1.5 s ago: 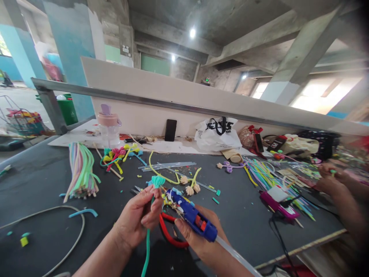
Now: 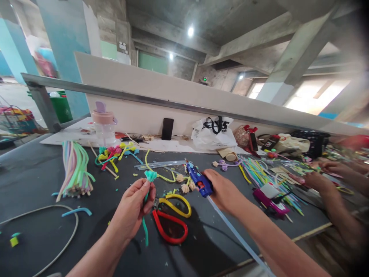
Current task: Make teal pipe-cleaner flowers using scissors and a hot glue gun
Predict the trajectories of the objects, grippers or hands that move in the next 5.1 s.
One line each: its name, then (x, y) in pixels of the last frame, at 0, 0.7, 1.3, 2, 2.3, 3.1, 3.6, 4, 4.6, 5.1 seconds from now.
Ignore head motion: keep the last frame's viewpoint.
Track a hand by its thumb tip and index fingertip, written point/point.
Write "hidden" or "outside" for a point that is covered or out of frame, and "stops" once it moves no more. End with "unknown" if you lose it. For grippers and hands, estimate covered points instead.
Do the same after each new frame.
teal pipe-cleaner flower: (150, 178) (154, 178) (151, 177) (151, 177) (152, 177) (149, 176) (150, 177) (149, 176) (159, 185) (159, 182)
blue hot glue gun: (199, 180) (188, 173) (187, 177) (188, 182) (189, 183) (190, 183) (191, 209) (182, 203) (175, 210) (175, 210)
left hand: (152, 182)/(153, 190) (155, 183)/(156, 192) (153, 182)/(154, 190) (152, 182)/(152, 190) (153, 183)/(153, 191) (150, 182)/(151, 190) (151, 183)/(151, 190) (150, 183)/(151, 191) (159, 191)/(160, 196) (157, 188)/(160, 196)
right hand: (206, 188)/(200, 180) (193, 183)/(187, 174) (196, 182)/(188, 174) (199, 184)/(190, 179) (200, 185)/(190, 180) (203, 187)/(195, 180) (207, 206)/(196, 201) (200, 205)/(188, 200) (173, 197)/(172, 184) (156, 190)/(159, 185)

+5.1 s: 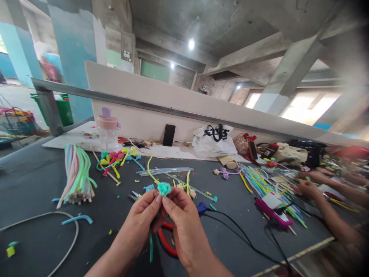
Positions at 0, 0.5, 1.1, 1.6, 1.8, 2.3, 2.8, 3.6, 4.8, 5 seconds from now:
teal pipe-cleaner flower: (164, 190) (163, 191) (159, 187) (116, 156) (115, 165) (113, 166) (117, 169) (132, 175) (140, 178) (140, 178)
left hand: (163, 196)/(164, 205) (159, 197)/(161, 203) (157, 193)/(159, 196) (118, 164)/(120, 169) (116, 170)/(118, 177) (113, 171)/(117, 179) (118, 174)/(120, 181) (131, 180)/(132, 187) (138, 183)/(141, 195) (139, 183)/(141, 195)
right hand: (162, 199)/(165, 193) (162, 198)/(165, 194) (157, 200)/(162, 187) (178, 207)/(178, 193) (153, 219)/(145, 220) (148, 211)/(144, 213) (141, 211)/(139, 215) (146, 189)/(147, 186) (151, 177)/(147, 183) (151, 178)/(147, 183)

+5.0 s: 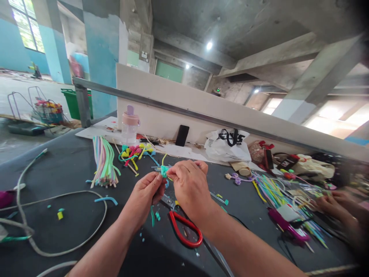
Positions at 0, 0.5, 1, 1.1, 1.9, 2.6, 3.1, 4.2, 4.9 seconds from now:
teal pipe-cleaner flower: (164, 172) (165, 173) (164, 175) (164, 175) (166, 177) (166, 177) (167, 184) (172, 182) (171, 179)
left hand: (164, 175)/(164, 186) (165, 178)/(166, 185) (166, 181)/(161, 192) (166, 182)/(161, 192) (170, 184)/(165, 194) (168, 183)/(164, 196) (173, 188)/(167, 197) stops
right hand: (174, 172)/(171, 176) (176, 173)/(172, 176) (177, 176)/(170, 178) (176, 175)/(170, 178) (172, 178)/(169, 166) (174, 176)/(168, 165) (172, 180)/(166, 179) (181, 178)/(175, 166) (182, 182)/(177, 184)

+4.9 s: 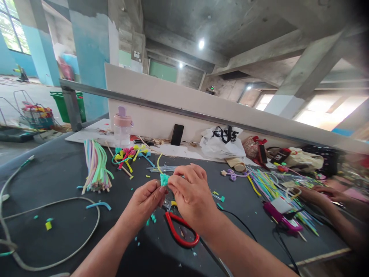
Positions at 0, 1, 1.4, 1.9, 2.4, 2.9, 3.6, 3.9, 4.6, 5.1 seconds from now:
teal pipe-cleaner flower: (164, 180) (162, 181) (161, 181) (161, 180) (163, 182) (163, 183) (161, 182) (163, 180) (165, 182) (183, 203)
left hand: (165, 189)/(162, 199) (165, 188)/(158, 201) (164, 188)/(159, 201) (163, 187)/(159, 198) (165, 190)/(164, 199) (167, 188)/(163, 198) (163, 189)/(162, 200) (164, 189)/(163, 200) (166, 188)/(167, 194) (176, 210)/(178, 214)
right hand: (174, 182)/(169, 185) (170, 182)/(170, 186) (169, 181)/(168, 185) (173, 180)/(172, 179) (171, 185)/(158, 175) (168, 185)/(158, 176) (166, 181)/(157, 175) (170, 180)/(160, 172) (208, 210)/(200, 196) (189, 216)/(190, 192)

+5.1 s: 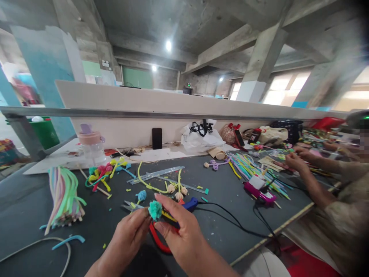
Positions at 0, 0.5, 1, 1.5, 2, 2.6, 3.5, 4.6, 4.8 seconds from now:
teal pipe-cleaner flower: (155, 210) (155, 207) (151, 205) (152, 202) (149, 200) (143, 197) (132, 189) (138, 191) (138, 190)
blue hot glue gun: (188, 205) (188, 205) (188, 205) (188, 205) (188, 205) (188, 205) (176, 210) (167, 223) (165, 224)
left hand: (150, 219)/(153, 223) (151, 214)/(157, 212) (149, 214)/(151, 222) (150, 211)/(154, 214) (149, 207)/(149, 219) (145, 202)/(147, 209) (132, 194)/(132, 206) (138, 196)/(139, 207) (138, 197)/(139, 208)
right hand: (160, 223)/(156, 198) (160, 211)/(153, 201) (156, 210)/(147, 199) (156, 206)/(150, 188) (153, 204)/(149, 187) (172, 194)/(169, 181) (190, 215)/(174, 204) (165, 215)/(166, 219) (165, 214)/(166, 220)

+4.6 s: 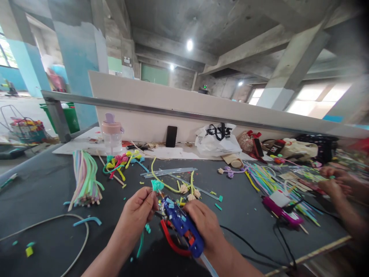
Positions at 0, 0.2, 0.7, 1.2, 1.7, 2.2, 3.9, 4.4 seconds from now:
teal pipe-cleaner flower: (157, 186) (156, 186) (157, 187) (157, 187) (154, 186) (151, 184) (156, 251) (116, 166)
blue hot glue gun: (183, 225) (182, 225) (182, 224) (185, 224) (187, 221) (189, 213) hidden (187, 227)
left hand: (157, 192)/(156, 203) (157, 192)/(156, 203) (158, 193)/(156, 206) (157, 193)/(156, 207) (155, 189)/(155, 200) (153, 188)/(152, 200) (140, 259)/(150, 260) (116, 171)/(121, 178)
right hand: (183, 216)/(183, 220) (183, 215)/(184, 221) (183, 214)/(184, 221) (185, 214)/(186, 221) (191, 220)/(185, 209) (204, 219)/(191, 206) (119, 190)/(120, 191) (152, 179)/(154, 179)

